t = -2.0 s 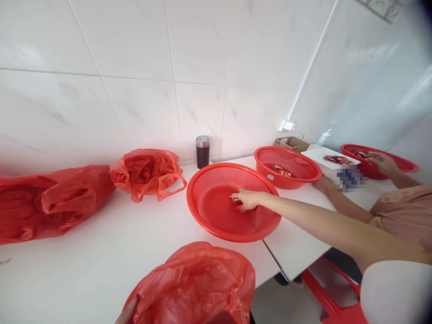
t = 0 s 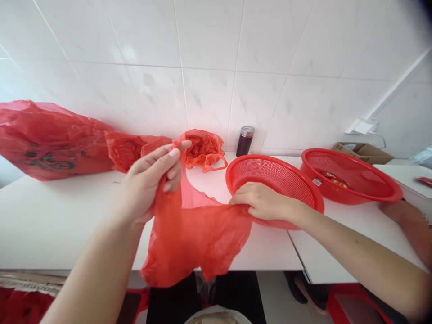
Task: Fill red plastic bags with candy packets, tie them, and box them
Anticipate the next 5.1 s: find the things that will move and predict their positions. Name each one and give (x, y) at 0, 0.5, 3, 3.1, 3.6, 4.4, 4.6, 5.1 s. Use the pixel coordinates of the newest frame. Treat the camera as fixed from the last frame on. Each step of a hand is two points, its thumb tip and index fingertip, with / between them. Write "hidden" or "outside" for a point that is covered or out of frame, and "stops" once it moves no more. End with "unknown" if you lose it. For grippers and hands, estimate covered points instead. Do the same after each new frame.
red plastic bag: (192, 232) (166, 192) (154, 220) hidden (147, 206) (169, 198) (167, 214) (177, 206)
left hand: (173, 149)/(184, 144) (155, 158)/(164, 158) (104, 190)/(118, 176) (109, 159)/(127, 164) (184, 156)/(184, 172) (172, 170)/(181, 165) (169, 183)/(174, 188) (164, 190)/(169, 195)
right hand: (251, 200)/(230, 203) (243, 188)/(229, 192) (241, 153)/(234, 153) (238, 152)/(231, 153) (180, 155)/(164, 145) (176, 171)/(167, 172) (188, 177)/(188, 189) (199, 185)/(199, 188)

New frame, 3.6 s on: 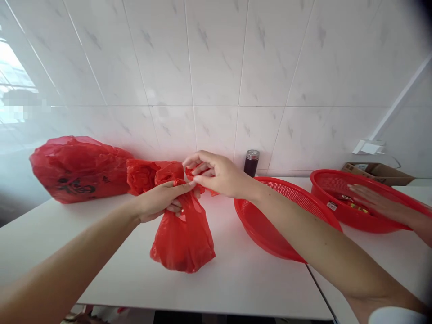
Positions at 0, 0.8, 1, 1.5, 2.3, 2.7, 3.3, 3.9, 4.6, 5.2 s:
red plastic bag: (184, 236) (194, 229) (189, 244) (191, 232) (202, 227) (200, 224) (202, 226) (81, 245) (88, 235) (88, 235)
red bag stuffed with spare bags: (209, 173) (209, 173) (209, 173) (209, 173) (209, 173) (209, 173) (209, 173) (209, 173) (209, 173) (218, 174)
left hand: (199, 184)/(198, 198) (186, 195)/(195, 190) (183, 208)/(187, 213) (177, 214)/(180, 219) (188, 214)/(186, 216) (173, 214)/(175, 218) (200, 217)/(198, 212) (94, 225)/(87, 226) (216, 172)/(213, 169) (215, 167)/(213, 167)
right hand: (196, 184)/(183, 176) (191, 197)/(182, 198) (200, 202)/(201, 214) (209, 208)/(208, 212) (217, 211)/(219, 212) (228, 208)/(227, 208) (231, 203)/(235, 198) (227, 206)/(228, 203) (226, 204)/(226, 201) (204, 194)/(209, 185)

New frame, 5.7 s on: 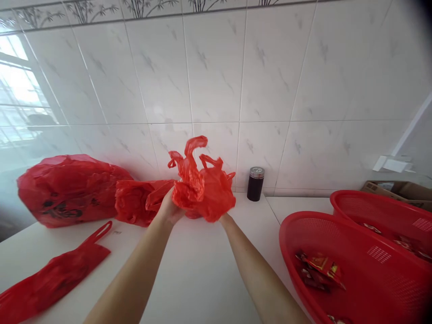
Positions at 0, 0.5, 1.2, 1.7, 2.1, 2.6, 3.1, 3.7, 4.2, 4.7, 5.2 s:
red plastic bag: (189, 184) (210, 284) (217, 204) (197, 252) (195, 284) (194, 306) (195, 312) (205, 303) outside outside outside
crumpled red plastic bag: hidden hidden hidden (249, 210) (253, 239) stops
handful of red and gold candy packets: (319, 270) (319, 270) (319, 270) (319, 270) (319, 270) (319, 270) (319, 270) (319, 270) (319, 270) (319, 270) (323, 261)
left hand: (187, 183)/(190, 188) (204, 229)/(201, 234) (203, 165)/(202, 168) (211, 230)/(204, 216) (193, 278)/(199, 273) (182, 297)/(194, 285) outside/(171, 313) outside/(194, 299) outside (158, 309)/(167, 300) (193, 309)/(204, 293)

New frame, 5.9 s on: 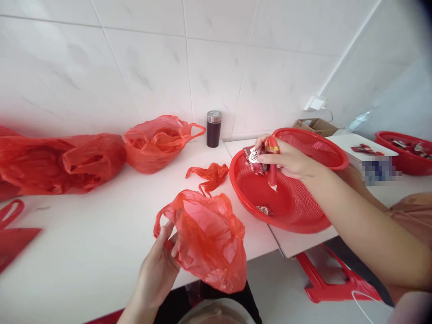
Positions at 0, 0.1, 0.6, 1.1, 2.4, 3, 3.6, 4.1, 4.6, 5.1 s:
red plastic bag: (206, 239) (209, 238) (185, 257) (180, 266) (141, 288) (158, 269) (125, 211) (121, 233) (125, 218) (136, 243)
handful of red and gold candy packets: (263, 160) (246, 180) (188, 250) (189, 247) hidden (158, 298) hidden hidden hidden hidden
left hand: (169, 226)/(179, 215) (172, 227)/(181, 215) (153, 239)/(166, 229) (142, 254)/(147, 239) (12, 284)/(23, 282) (63, 246)/(79, 252) (29, 124)/(69, 131) (118, 141)/(124, 162) (106, 195)/(125, 199) (112, 209)/(107, 229)
right hand: (253, 162)/(252, 156) (239, 176)/(236, 164) (190, 270)/(172, 243) (262, 211)/(254, 201) (212, 161)/(211, 148) (122, 159)/(131, 144) (152, 135)/(155, 127) (121, 152)/(96, 141) (125, 168)/(115, 168) (168, 166)/(172, 179)

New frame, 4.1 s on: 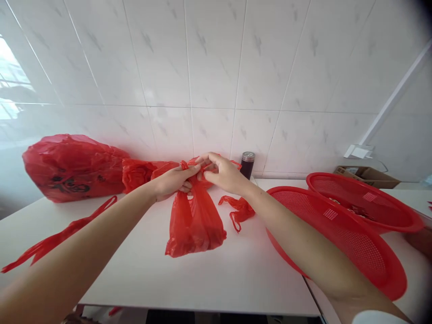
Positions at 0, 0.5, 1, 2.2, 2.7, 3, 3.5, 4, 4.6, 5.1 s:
red plastic bag: (194, 221) (193, 213) (191, 235) (204, 235) (206, 238) (207, 238) (207, 237) (203, 234) (210, 235) hidden
left hand: (204, 168)/(202, 180) (187, 197)/(195, 202) (184, 208)/(177, 221) (194, 214)/(199, 208) (195, 225)/(203, 226) (194, 220)/(200, 225) (193, 224)/(195, 229) (180, 244)/(177, 262) (209, 227)/(210, 217) unknown
right hand: (204, 174)/(196, 167) (202, 183)/(196, 182) (219, 188)/(219, 198) (208, 206)/(208, 215) (218, 206)/(218, 210) (219, 211)/(220, 214) (219, 212)/(221, 215) (226, 205)/(226, 210) (231, 204)/(229, 208) (226, 210)/(228, 211)

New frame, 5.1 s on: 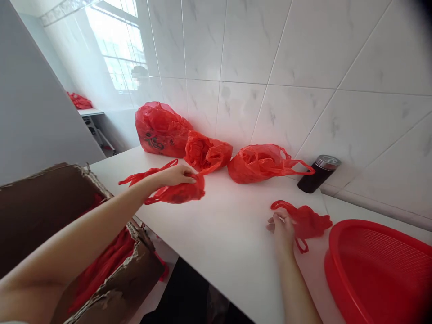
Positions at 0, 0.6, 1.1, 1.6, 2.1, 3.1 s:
crumpled red plastic bag: (305, 221) (305, 221) (305, 221) (305, 221) (305, 221) (252, 228)
right hand: (274, 214)/(274, 216) (265, 214)/(267, 217) (264, 214)/(265, 216) (264, 215)/(265, 218) (265, 233)/(261, 226) (283, 258)/(276, 244)

